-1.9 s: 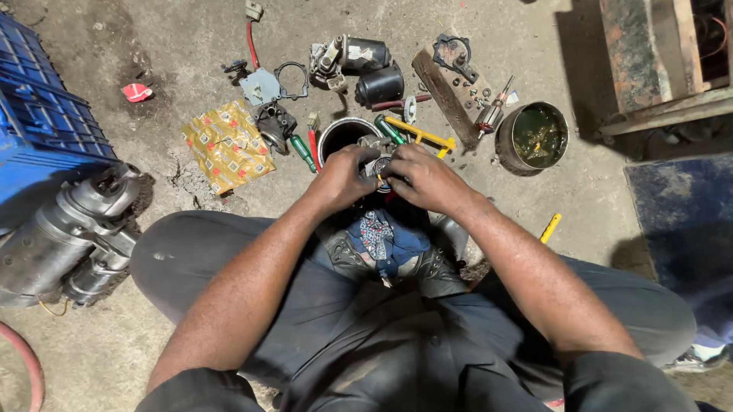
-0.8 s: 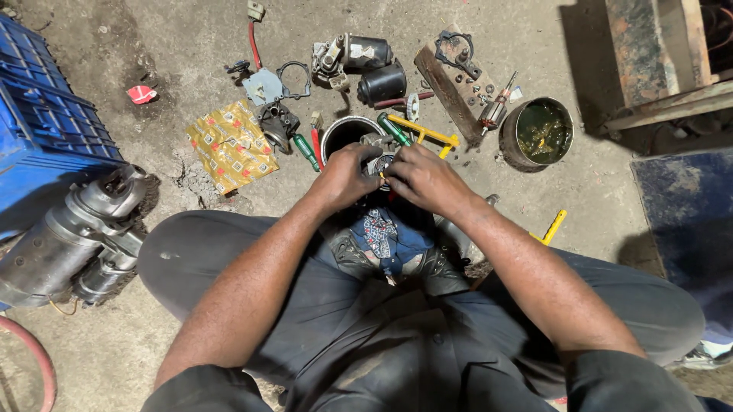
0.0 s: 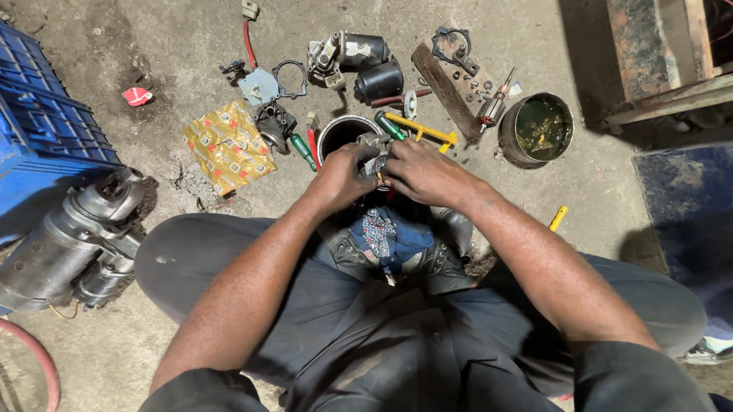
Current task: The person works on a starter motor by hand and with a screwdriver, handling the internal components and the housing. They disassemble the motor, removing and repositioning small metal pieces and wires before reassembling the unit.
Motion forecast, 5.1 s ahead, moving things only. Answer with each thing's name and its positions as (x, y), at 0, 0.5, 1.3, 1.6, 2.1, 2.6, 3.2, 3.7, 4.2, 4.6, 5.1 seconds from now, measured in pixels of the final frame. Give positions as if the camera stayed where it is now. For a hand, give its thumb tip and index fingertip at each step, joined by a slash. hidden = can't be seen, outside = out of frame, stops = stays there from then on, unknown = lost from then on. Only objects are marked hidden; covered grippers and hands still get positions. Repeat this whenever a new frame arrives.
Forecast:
long screwdriver with green handle and yellow shaft: (310, 164) (310, 164) (310, 164) (310, 164) (310, 164) (310, 164) (327, 233) (436, 260) (607, 203) (530, 197) (513, 186)
right hand: (390, 187)/(390, 171) (388, 181)/(392, 169) (389, 189)/(390, 174) (396, 196)/(395, 184) (341, 211)/(335, 201) (343, 213)/(341, 199) (355, 241)/(350, 230) (463, 265)/(461, 254) (533, 210)/(537, 199) (438, 189)/(444, 184) (430, 187)/(435, 179)

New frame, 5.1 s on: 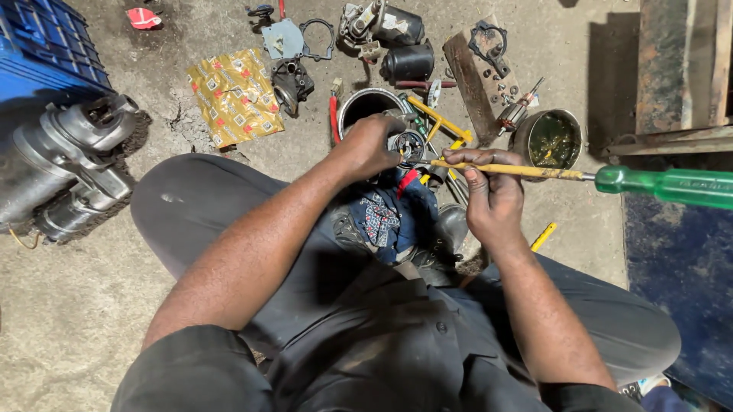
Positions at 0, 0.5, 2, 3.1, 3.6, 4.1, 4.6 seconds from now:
long screwdriver with green handle and yellow shaft: (578, 176) (574, 172) (601, 189) (589, 194) (560, 190) stops
left hand: (397, 159)/(400, 127) (396, 158)/(399, 127) (399, 159)/(402, 127) (398, 159)/(402, 128) (397, 160)/(401, 128) (399, 160)/(405, 127) (395, 161)/(406, 151)
right hand: (469, 167)/(479, 160) (466, 165)/(476, 159) (486, 175)/(500, 167) (474, 177)/(487, 169) (463, 172)/(472, 165) stops

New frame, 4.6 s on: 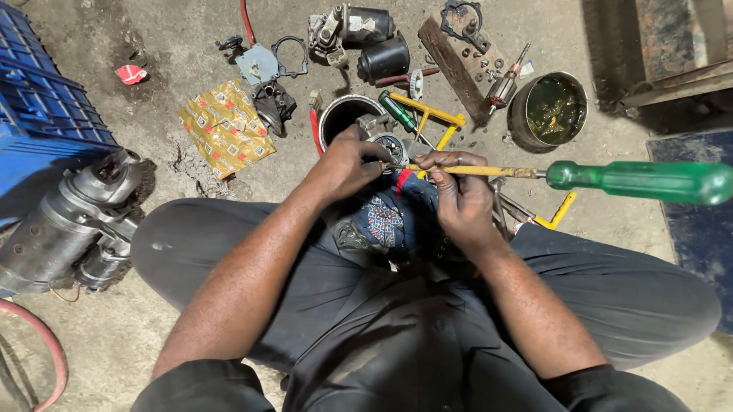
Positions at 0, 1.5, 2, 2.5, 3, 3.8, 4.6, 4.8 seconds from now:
metal motor housing with round brush plate and red wire: (388, 150) (386, 161) (383, 160) (386, 161) (384, 162) (381, 159) (376, 162) (375, 162)
long screwdriver with green handle and yellow shaft: (538, 173) (433, 147) (433, 141) stops
left hand: (378, 169)/(387, 157) (376, 173)/(369, 144) (378, 173)/(367, 134) (380, 174)/(373, 136) (376, 176)/(376, 143) (371, 176)/(358, 145) (363, 178)/(360, 145) (365, 180)/(363, 150)
right hand: (437, 170)/(443, 162) (439, 178)/(445, 168) (391, 160)/(395, 140) (396, 156)/(396, 144) (396, 172)/(395, 144) (393, 167)/(393, 143) (386, 170)/(387, 145) (386, 169)/(386, 146)

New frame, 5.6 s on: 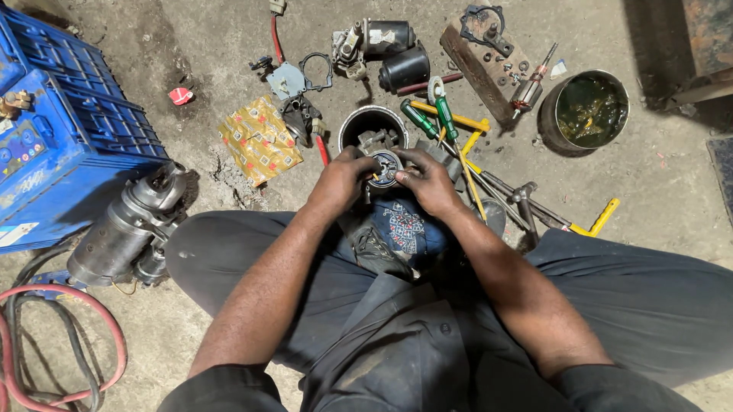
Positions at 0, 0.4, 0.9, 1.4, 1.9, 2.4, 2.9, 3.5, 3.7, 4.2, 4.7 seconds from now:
metal motor housing with round brush plate and red wire: (385, 168) (395, 168) (413, 161) stops
left hand: (366, 175)/(377, 163) (375, 178)/(388, 164) (394, 177)/(406, 160) (395, 166)/(397, 150) (396, 162)/(389, 144) (393, 160)/(387, 145) (391, 157)/(382, 143) stops
right hand: (395, 176)/(392, 152) (410, 174)/(406, 149) (427, 168)/(423, 145) (425, 167)/(421, 141) (424, 168)/(423, 144) (420, 168)/(419, 143) stops

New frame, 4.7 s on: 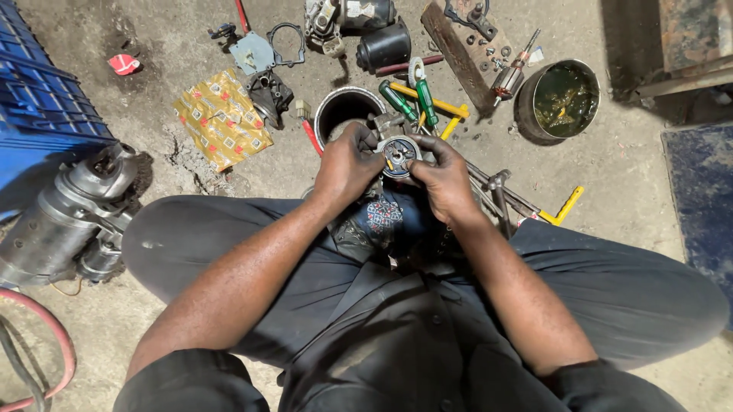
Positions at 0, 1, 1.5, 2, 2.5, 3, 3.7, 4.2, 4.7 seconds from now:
metal motor housing with round brush plate and red wire: (399, 156) (399, 158) (399, 157) (397, 159) (392, 159) (383, 157) stops
left hand: (384, 154)/(369, 141) (383, 157)/(375, 138) (386, 157)/(380, 145) (386, 158)/(376, 138) (386, 209)/(382, 207) (391, 183)/(386, 183) (383, 193)/(368, 180) (378, 193)/(366, 180) (385, 190)/(376, 182)
right hand: (409, 164)/(410, 138) (409, 165)/(409, 139) (409, 165)/(413, 135) (410, 167)/(397, 147) (408, 169)/(396, 145) (396, 163)/(384, 140) stops

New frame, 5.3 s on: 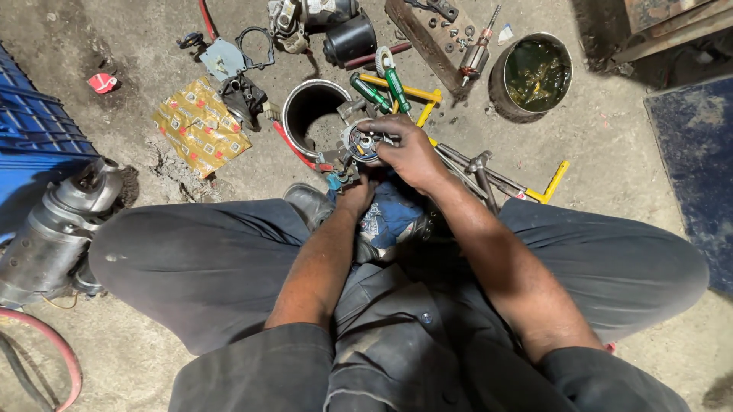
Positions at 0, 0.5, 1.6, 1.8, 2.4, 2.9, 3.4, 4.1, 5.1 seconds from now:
metal motor housing with round brush plate and red wire: (364, 141) (364, 143) (370, 137) (371, 135) (374, 136) (375, 130) (372, 131) stops
left hand: (378, 183)/(365, 171) (345, 167)/(351, 155) (375, 187)/(373, 186) (376, 187)/(374, 186) (378, 196)/(374, 191) (374, 152)/(373, 140) (373, 152)/(370, 141) (363, 156)/(364, 138) (361, 152)/(359, 133)

